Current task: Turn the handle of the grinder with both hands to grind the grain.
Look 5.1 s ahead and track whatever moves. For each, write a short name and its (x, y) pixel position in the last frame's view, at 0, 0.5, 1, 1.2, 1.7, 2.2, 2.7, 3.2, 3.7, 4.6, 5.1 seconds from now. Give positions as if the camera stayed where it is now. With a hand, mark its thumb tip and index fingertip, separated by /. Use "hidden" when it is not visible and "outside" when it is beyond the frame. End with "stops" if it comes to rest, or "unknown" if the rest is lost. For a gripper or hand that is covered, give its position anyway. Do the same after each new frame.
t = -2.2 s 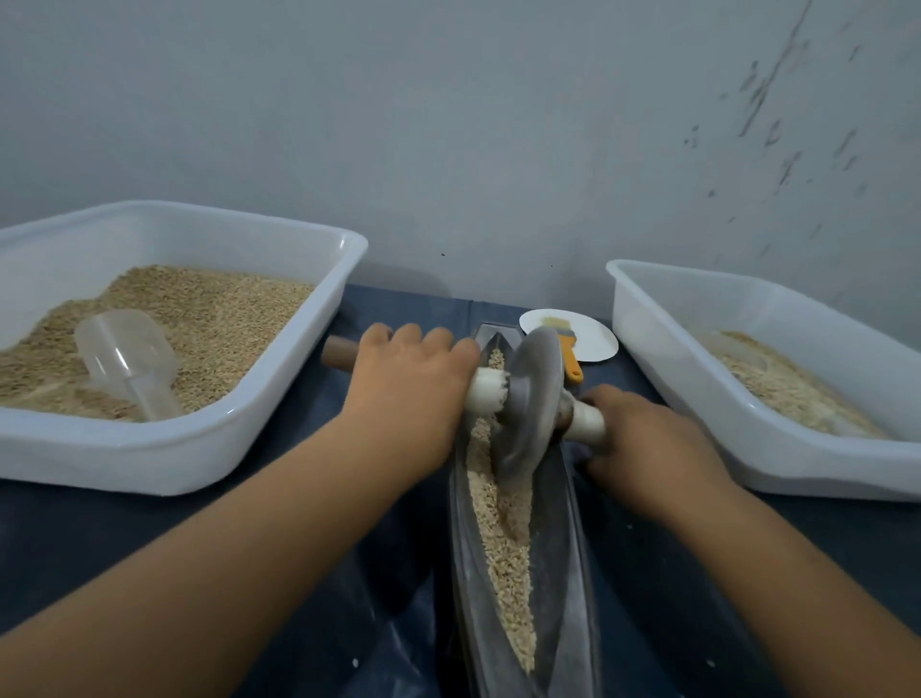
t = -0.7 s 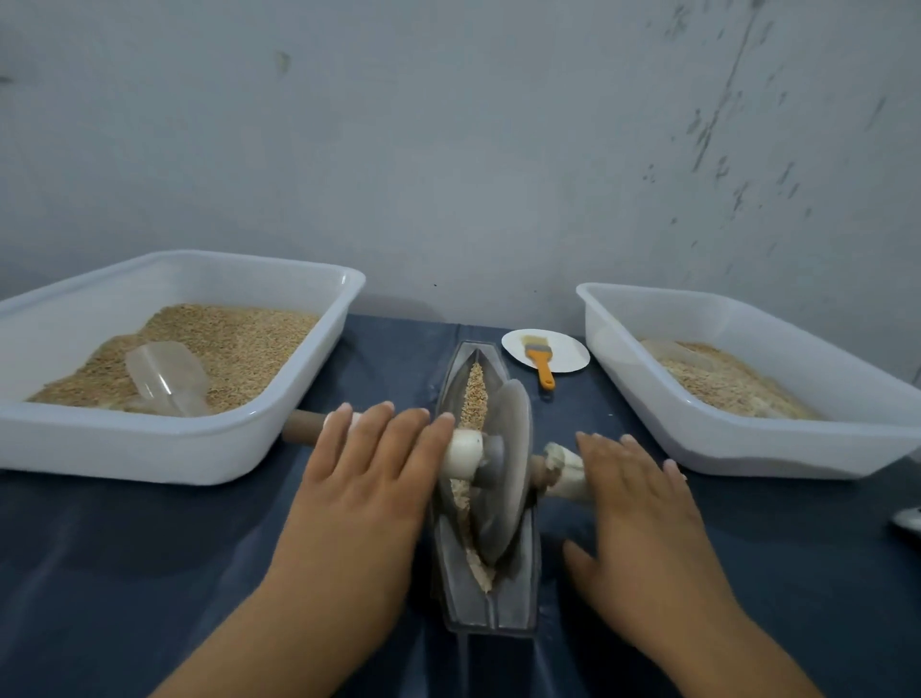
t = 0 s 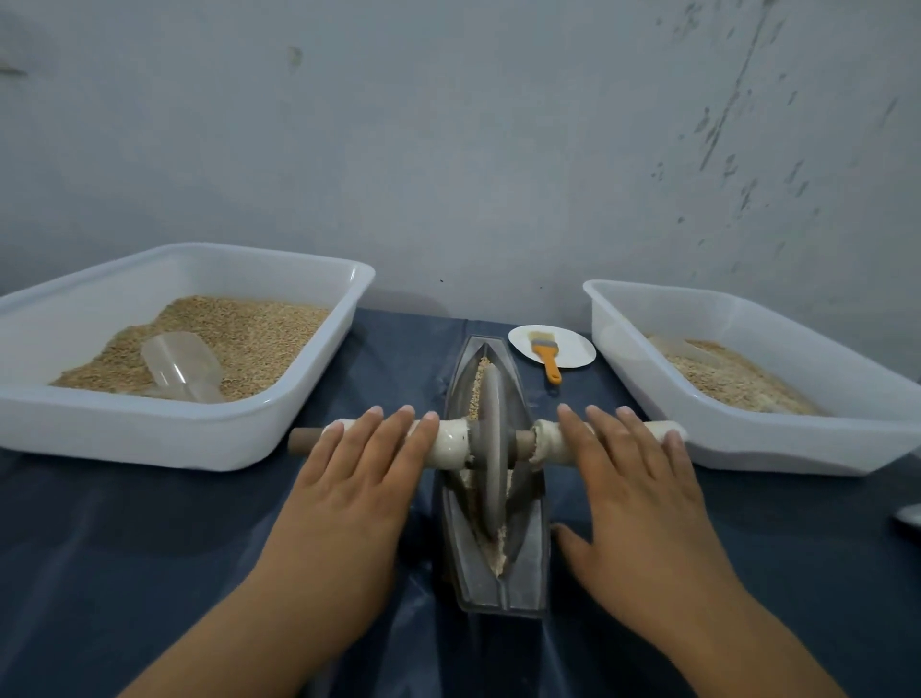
metal grinding wheel with white handles: (494, 445) (506, 440) (496, 437) (499, 407) (495, 393) (497, 388) (490, 376) (499, 370) (501, 372) (505, 369) (498, 373)
left hand: (370, 549)/(421, 429) (398, 494)/(440, 402) (385, 519)/(428, 415) (433, 419)/(456, 345) (430, 400)/(453, 334) (434, 400)/(452, 337) (428, 390)/(444, 340) (440, 370)/(455, 334) (443, 372)/(453, 344) (443, 371)/(455, 334) (437, 376)/(451, 346)
right hand: (546, 511)/(569, 391) (561, 510)/(578, 403) (553, 509)/(562, 402) (552, 451)/(555, 363) (548, 430)/(548, 355) (544, 426)/(541, 362) (543, 401)/(537, 352) (547, 393)/(540, 357) (545, 402)/(538, 364) (546, 402)/(541, 354) (546, 402)/(540, 357)

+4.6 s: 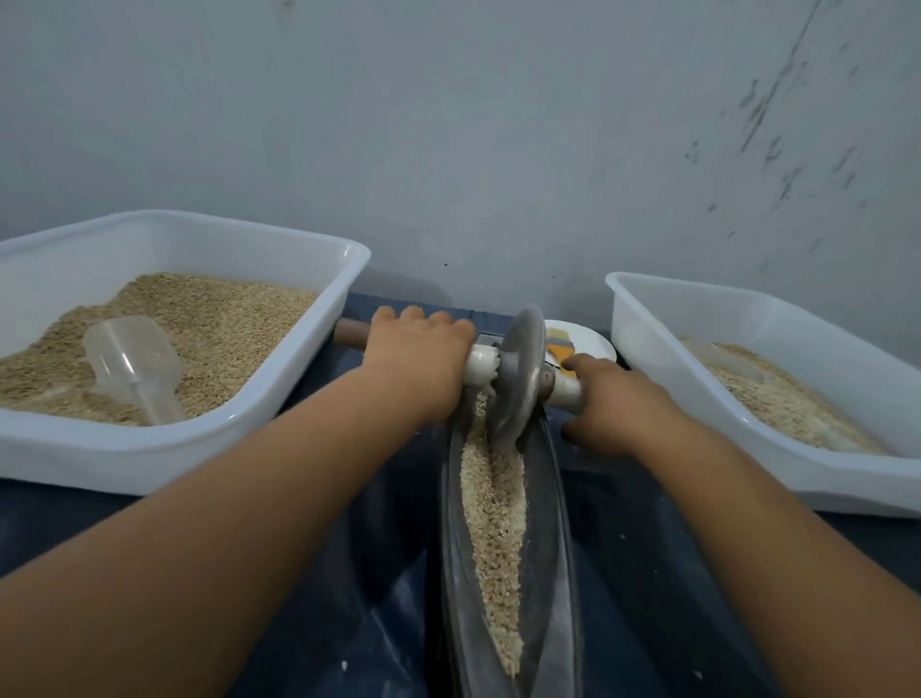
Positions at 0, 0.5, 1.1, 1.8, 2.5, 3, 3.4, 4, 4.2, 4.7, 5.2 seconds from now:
metal grinding wheel with white handles: (518, 377) (511, 382) (497, 409) (500, 380) (509, 464) (514, 440) (515, 472) (526, 468) (514, 453) (507, 446) (514, 454)
left hand: (445, 378)/(462, 334) (438, 383)/(456, 347) (422, 412)/(442, 378) (433, 387)/(446, 350) (398, 512)/(435, 423) (425, 442)/(451, 381) (385, 525)/(433, 407) (397, 528)/(449, 395) (413, 489)/(456, 375) (406, 461)/(440, 371) (397, 476)/(438, 371)
right hand: (565, 417)/(560, 360) (565, 418)/(559, 364) (553, 433)/(555, 392) (581, 400)/(554, 354) (587, 524)/(569, 428) (585, 476)/(568, 400) (599, 523)/(593, 403) (606, 525)/(607, 410) (593, 506)/(598, 395) (590, 487)/(591, 376) (600, 510)/(606, 389)

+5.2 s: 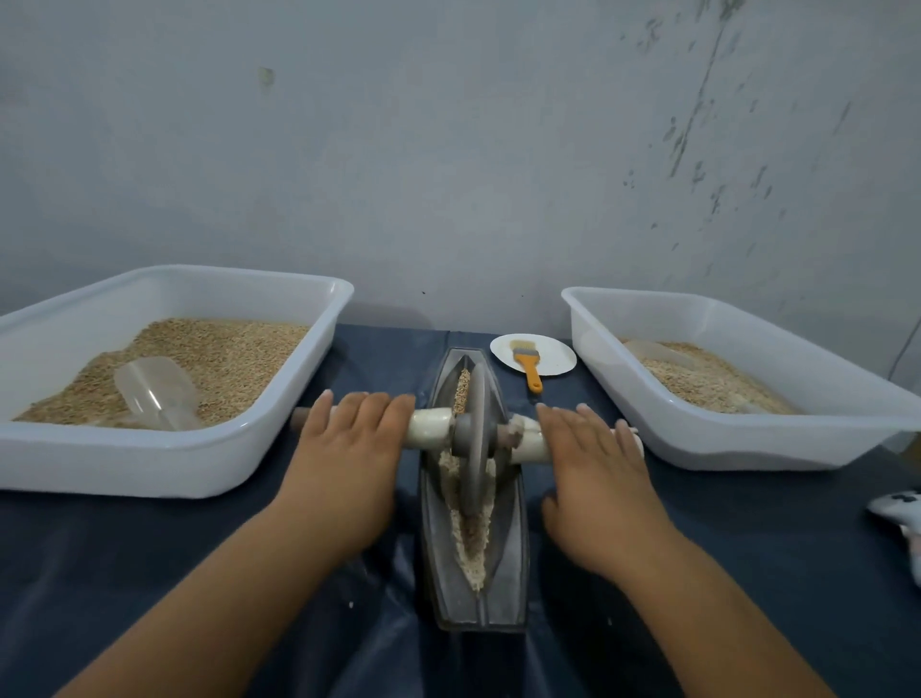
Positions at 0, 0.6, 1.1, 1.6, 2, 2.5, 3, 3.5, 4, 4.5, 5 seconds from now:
metal grinding wheel with white handles: (476, 436) (470, 426) (480, 437) (443, 464) (447, 450) (484, 465) (481, 459) (479, 444) (478, 448) (478, 464) (479, 476)
left hand: (385, 461)/(412, 376) (384, 460)/(402, 372) (392, 477)/(409, 379) (362, 530)/(389, 451) (381, 481)/(390, 454) (378, 488)/(404, 468) (397, 482)/(400, 457) (409, 434)/(409, 423) (402, 445)/(395, 434) (385, 476)/(383, 462) (381, 492)/(380, 477)
right hand: (548, 474)/(545, 378) (540, 454)/(536, 367) (549, 483)/(549, 387) (527, 534)/(508, 455) (519, 408)/(514, 419) (547, 431)/(565, 486) (531, 479)/(532, 458) (537, 464)/(523, 435) (539, 461)/(547, 446) (541, 481)/(554, 465) (552, 507)/(566, 483)

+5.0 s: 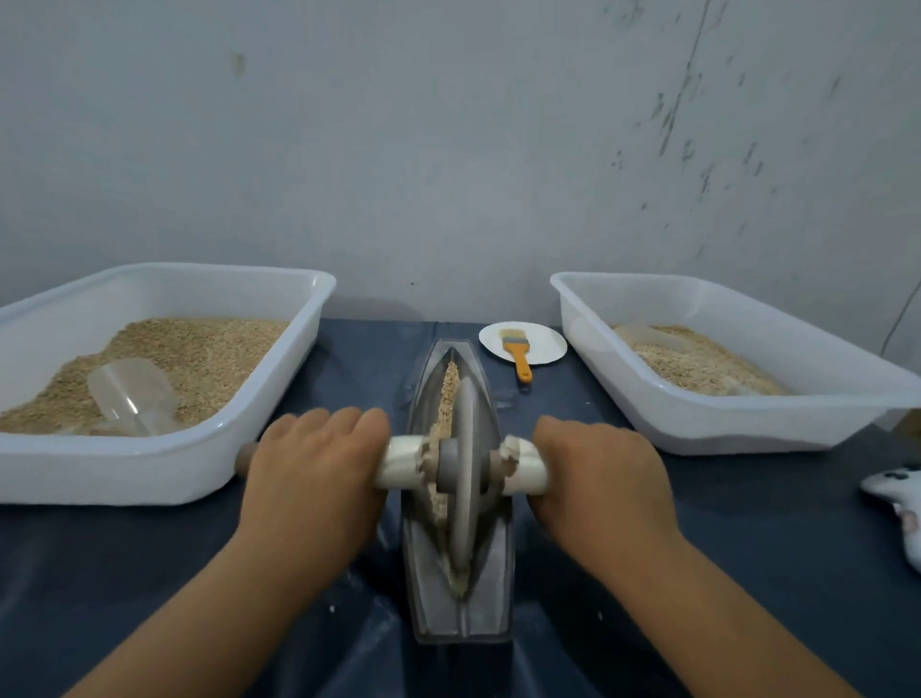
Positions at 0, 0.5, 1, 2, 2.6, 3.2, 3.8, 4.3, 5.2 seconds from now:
metal grinding wheel with white handles: (465, 468) (465, 469) (462, 468) (474, 446) (469, 443) (466, 430) (481, 459) (471, 432) (463, 446)
left hand: (365, 487)/(361, 472) (359, 495)/(363, 471) (360, 495)/(363, 473) (383, 443)/(375, 438) (375, 457)/(376, 443) (380, 433)/(380, 426) (378, 456)/(368, 448) (386, 431)/(384, 423) (357, 455)/(359, 442)
right hand: (541, 496)/(553, 472) (548, 498)/(554, 469) (550, 495)/(549, 471) (524, 476)/(526, 449) (533, 473)/(534, 450) (513, 448)/(525, 435) (532, 497)/(525, 464) (519, 461)/(524, 444) (533, 465)/(538, 449)

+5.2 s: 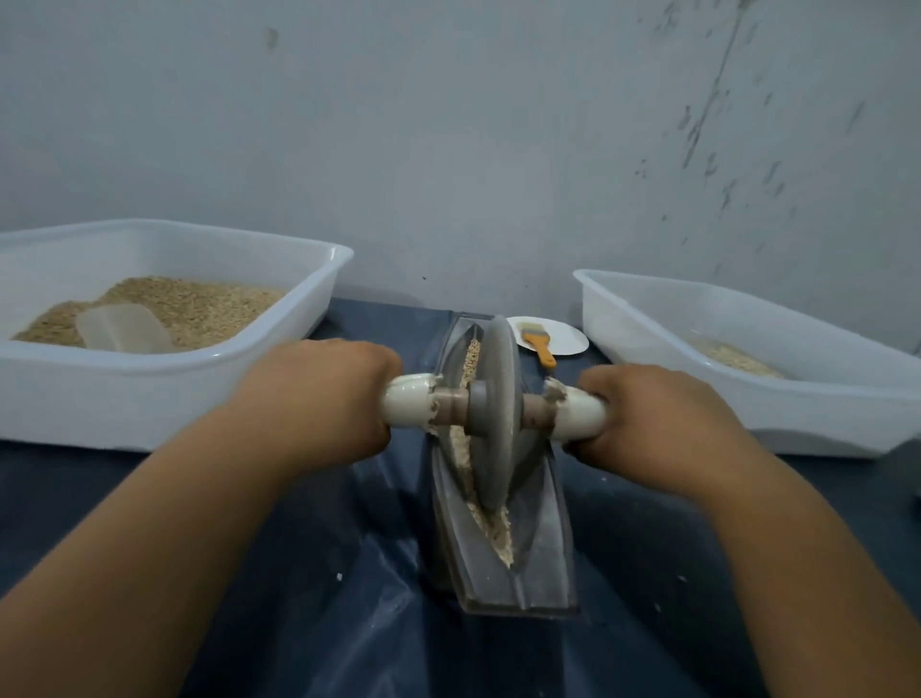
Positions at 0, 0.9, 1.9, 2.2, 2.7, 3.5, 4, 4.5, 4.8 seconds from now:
metal grinding wheel with white handles: (495, 412) (504, 406) (489, 410) (497, 403) (489, 413) (480, 377) (492, 361) (481, 343) (505, 341)
left hand: (374, 414)/(379, 397) (388, 392)/(381, 380) (381, 420)/(376, 400) (392, 391)/(384, 380) (383, 401)/(376, 390) (390, 378)/(393, 368) (406, 355)/(408, 341) (402, 345)/(403, 334) (424, 328)/(432, 311)
right hand: (571, 440)/(578, 421) (570, 429)/(591, 420) (566, 418)/(596, 414) (567, 422)/(589, 416) (567, 423)/(584, 414) (545, 385)/(545, 373) (554, 373)/(546, 361) (534, 354)/(539, 345) (525, 365)/(516, 347)

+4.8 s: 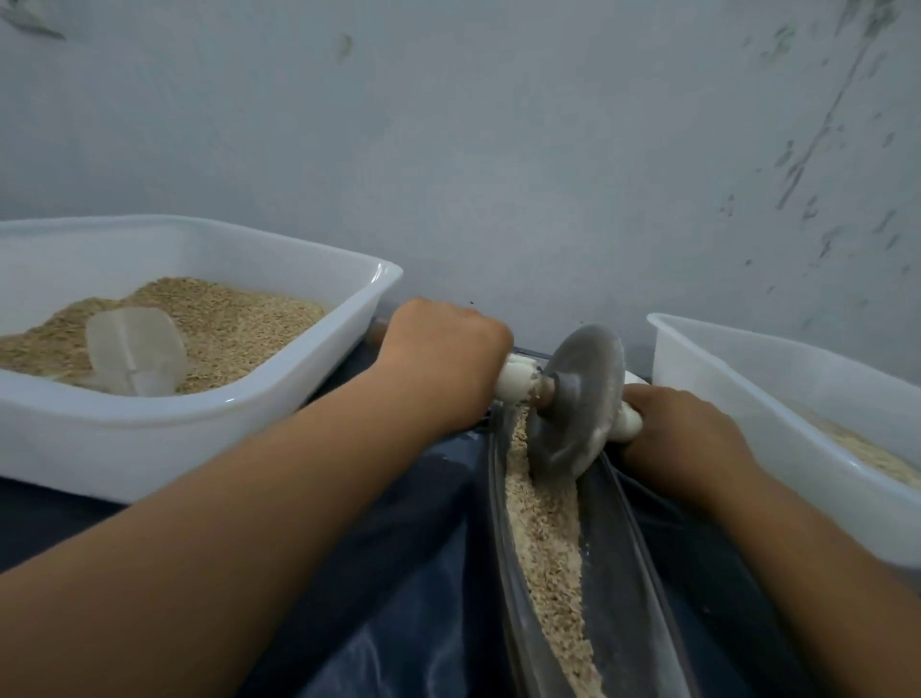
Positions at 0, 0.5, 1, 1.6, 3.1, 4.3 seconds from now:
metal grinding wheel with white handles: (576, 402) (571, 399) (574, 421) (573, 425) (557, 392) (570, 446)
left hand: (478, 374)/(490, 356) (476, 382)/(481, 361) (483, 403)/(488, 376) (481, 416)/(487, 385) (458, 398)/(467, 373) (437, 452)/(452, 427)
right hand: (595, 431)/(584, 406) (607, 445)/(607, 433) (618, 473)/(618, 461) (624, 489)/(614, 473) (617, 444)/(615, 422) (639, 510)/(632, 486)

